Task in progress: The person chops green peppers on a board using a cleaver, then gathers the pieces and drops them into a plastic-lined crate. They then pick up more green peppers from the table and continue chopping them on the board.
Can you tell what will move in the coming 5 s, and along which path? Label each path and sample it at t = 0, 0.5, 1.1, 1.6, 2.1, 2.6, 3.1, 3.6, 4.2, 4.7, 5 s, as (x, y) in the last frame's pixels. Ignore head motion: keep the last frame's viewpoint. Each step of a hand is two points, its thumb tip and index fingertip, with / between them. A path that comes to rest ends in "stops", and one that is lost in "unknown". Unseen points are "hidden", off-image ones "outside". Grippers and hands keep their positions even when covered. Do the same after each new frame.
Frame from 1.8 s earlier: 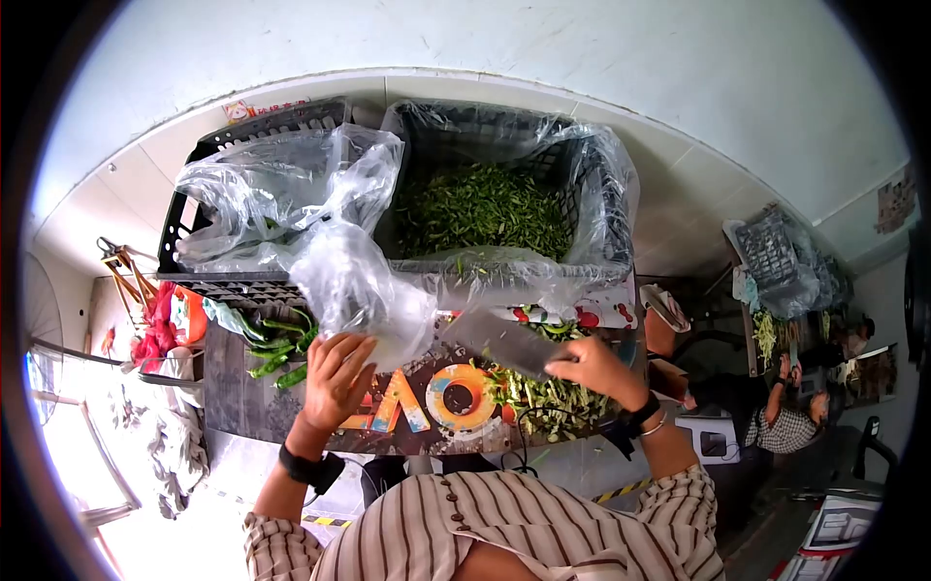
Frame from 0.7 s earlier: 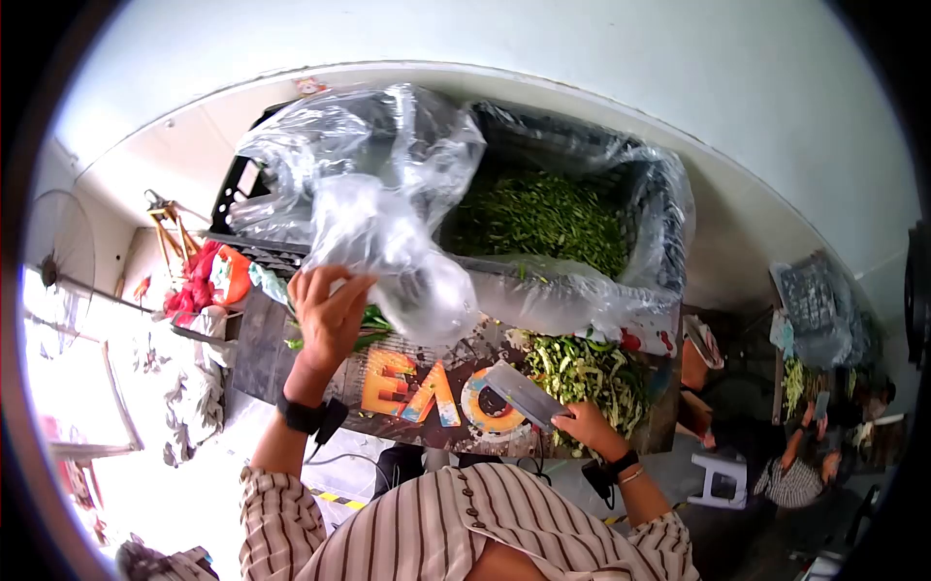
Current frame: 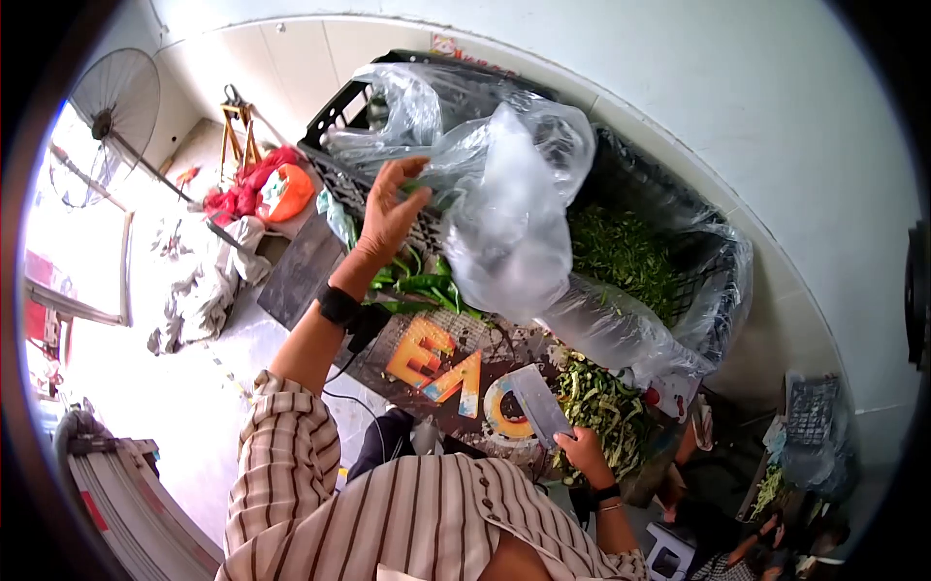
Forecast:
steel cleaver: (540, 407) (511, 396) (504, 387) (521, 390) (516, 390) (501, 390) (497, 395) (502, 400) (495, 391) (497, 393) (500, 398)
clear plastic bag: (495, 182) (550, 353) stops
left hand: (427, 189)/(426, 159) (352, 297)/(335, 266) (348, 324)/(329, 294) (344, 321)/(330, 296) (336, 327)/(326, 302) (340, 320)/(331, 301) (339, 307)/(336, 294) (330, 298)/(330, 284) (334, 306)/(331, 296) (329, 305)/(332, 292) (329, 298)/(332, 286)
right hand: (556, 433)/(565, 443) (525, 418)/(531, 426) (509, 406)/(517, 414) (521, 413)/(531, 428) (516, 413)/(523, 429) (507, 409)/(515, 412) (506, 410)/(518, 417) (510, 413)/(521, 419) (505, 411)/(514, 411) stops

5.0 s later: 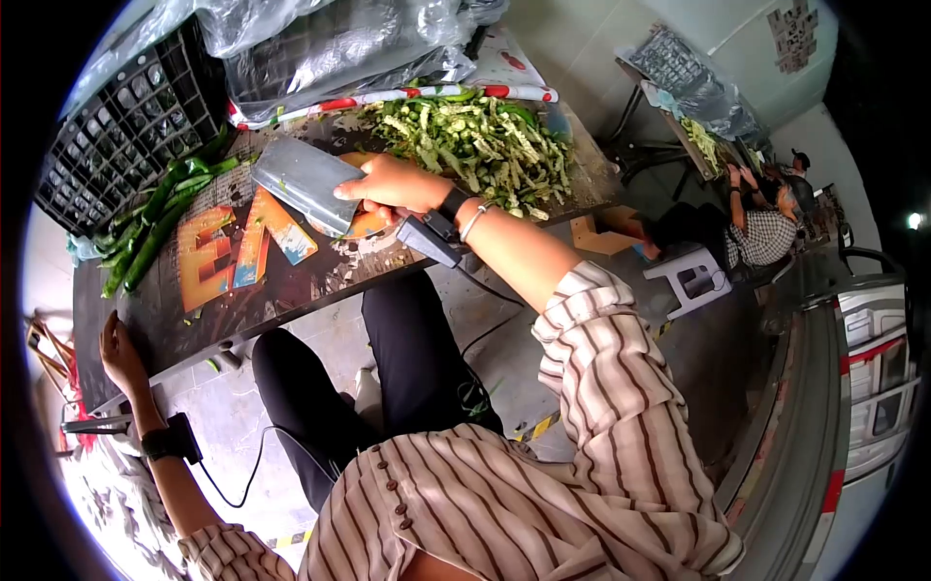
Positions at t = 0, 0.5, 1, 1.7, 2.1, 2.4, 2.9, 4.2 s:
green pepper: (160, 195) (160, 195) (160, 195) (160, 195) (160, 195) (160, 195) (188, 166) (194, 157)
left hand: (114, 320)/(111, 307) (115, 316)/(112, 304) (118, 323)/(111, 304) (141, 261)/(132, 237) (147, 267)/(145, 240) (144, 253)/(137, 231) (188, 189)/(194, 167) (194, 162)/(189, 151)

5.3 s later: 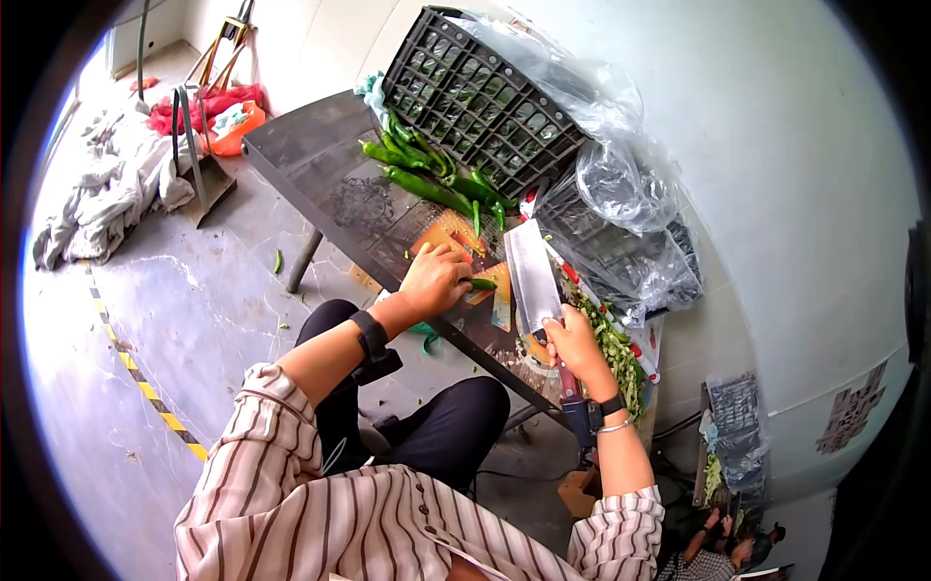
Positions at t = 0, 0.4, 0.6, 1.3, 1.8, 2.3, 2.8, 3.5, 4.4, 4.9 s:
steel cleaver: (534, 276) (514, 276) (524, 269) (503, 265) (490, 244) (548, 273) (503, 276) stops
green pepper: (471, 283) (468, 282) (469, 282) (469, 282) (470, 281) (480, 303) (477, 295) stops
left hand: (468, 285)/(468, 275) (468, 283)/(466, 277) (467, 282)/(465, 276) (468, 282)/(462, 277) (468, 285)/(466, 280) (472, 303)/(477, 294) (471, 304)/(483, 296) (467, 308)/(471, 302) stops
right hand: (545, 316)/(547, 320) (528, 312)/(527, 310) (536, 303)/(541, 311) (520, 297)/(527, 301) (502, 284)/(508, 286) (550, 310)/(554, 309) (521, 319)/(528, 326) (515, 323)/(520, 328) stops

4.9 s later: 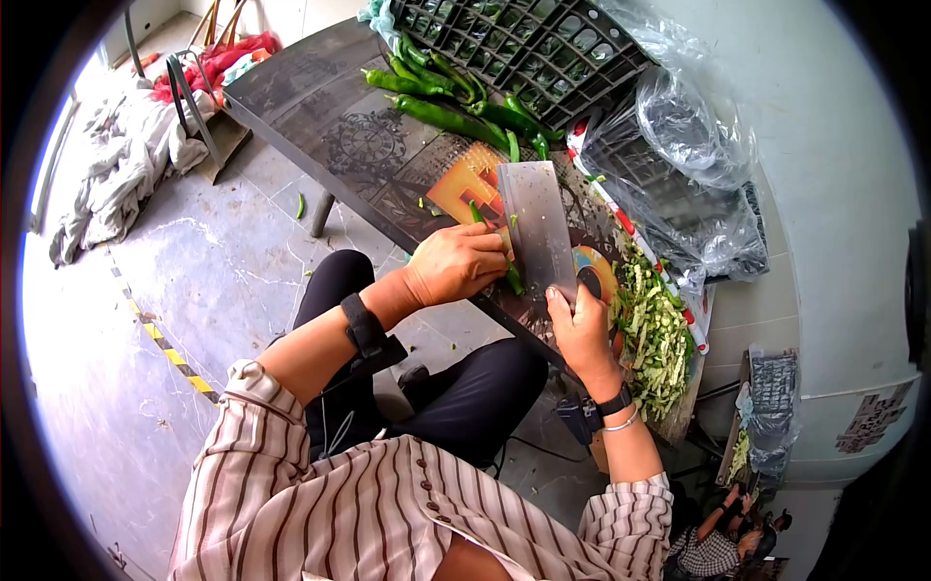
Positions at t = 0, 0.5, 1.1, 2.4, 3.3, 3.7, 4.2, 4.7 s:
steel cleaver: (538, 232) (529, 223) (483, 174) (607, 293) stops
green pepper: (502, 253) (501, 251) (483, 236) (517, 257) (510, 265) (514, 265) (526, 265) (511, 250)
left hand: (496, 271)/(501, 265) (496, 272)/(500, 266) (494, 271)/(501, 265) (515, 269)/(531, 260) (505, 269)/(530, 256) (504, 284)/(533, 283) (496, 296)/(512, 274) (486, 269)/(499, 243)
right hand: (550, 289)/(555, 293) (547, 281)/(551, 283) (510, 230)/(518, 235) (591, 331)/(585, 344) (588, 332)/(580, 334) (588, 331)/(579, 330) (586, 331)/(581, 342) (586, 332)/(582, 344)

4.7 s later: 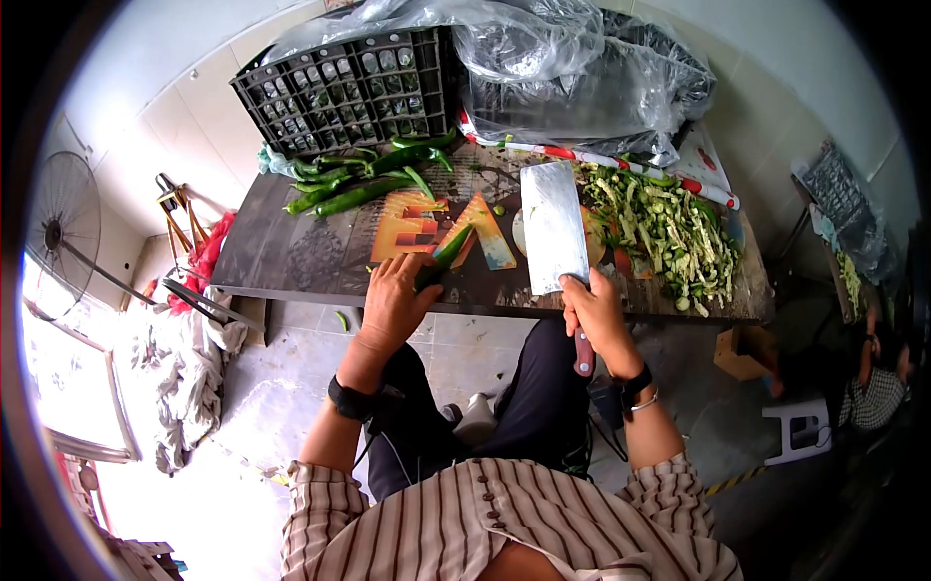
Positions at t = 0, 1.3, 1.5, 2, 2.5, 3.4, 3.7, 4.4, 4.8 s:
steel cleaver: (556, 229) (508, 206) (460, 217) (440, 236) (441, 233) (445, 232) (421, 223) (413, 221) (435, 232)
left hand: (435, 285)/(429, 259) (441, 265)/(440, 255) (446, 264)/(447, 254) (442, 270)/(451, 253) stops
right hand: (562, 276)/(569, 288) (540, 252)/(549, 258) (507, 244)/(520, 243) (489, 241)/(497, 232) (490, 238)/(498, 232) (492, 239)/(504, 235) (467, 228)/(479, 224) (458, 227)/(467, 223) (481, 235)/(494, 234)

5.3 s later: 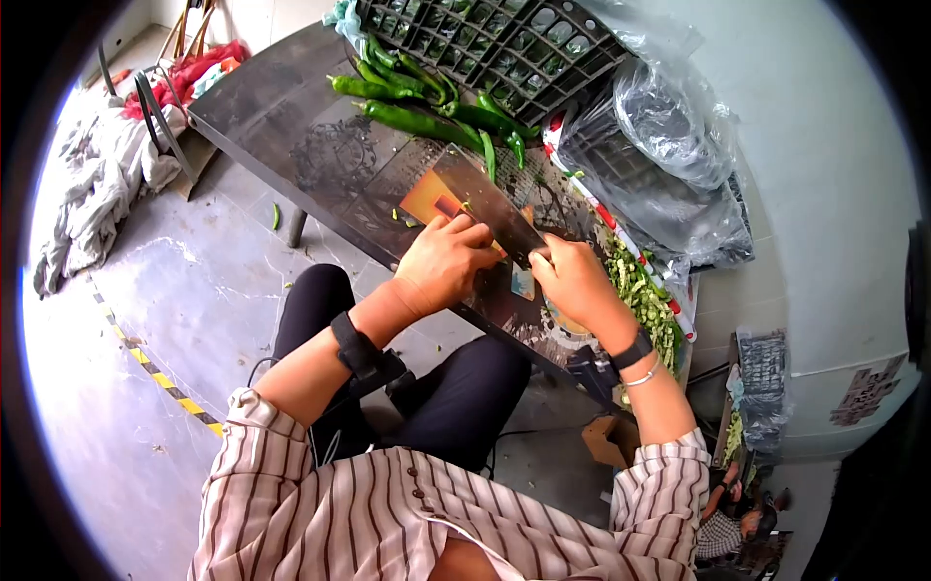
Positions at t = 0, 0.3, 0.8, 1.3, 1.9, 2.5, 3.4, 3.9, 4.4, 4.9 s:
steel cleaver: (489, 206) (490, 217) (490, 221) (477, 215) (481, 206) (485, 223) (487, 225) (485, 224) (470, 198) (485, 223)
left hand: (473, 269)/(493, 256) (472, 272)/(492, 257) (475, 267)/(489, 259) (475, 265)/(492, 261) (468, 254)/(472, 245) (472, 254)/(474, 242) (474, 251)/(478, 238) (471, 251)/(478, 247) stops
right hand: (536, 251)/(542, 253) (534, 259)/(541, 262) (538, 261)/(549, 268) (521, 255)/(532, 258) (519, 248)/(529, 253) (531, 265)/(544, 272) (535, 267)/(550, 273) (534, 267)/(544, 271) (514, 243)/(519, 246) (533, 268)/(540, 275)

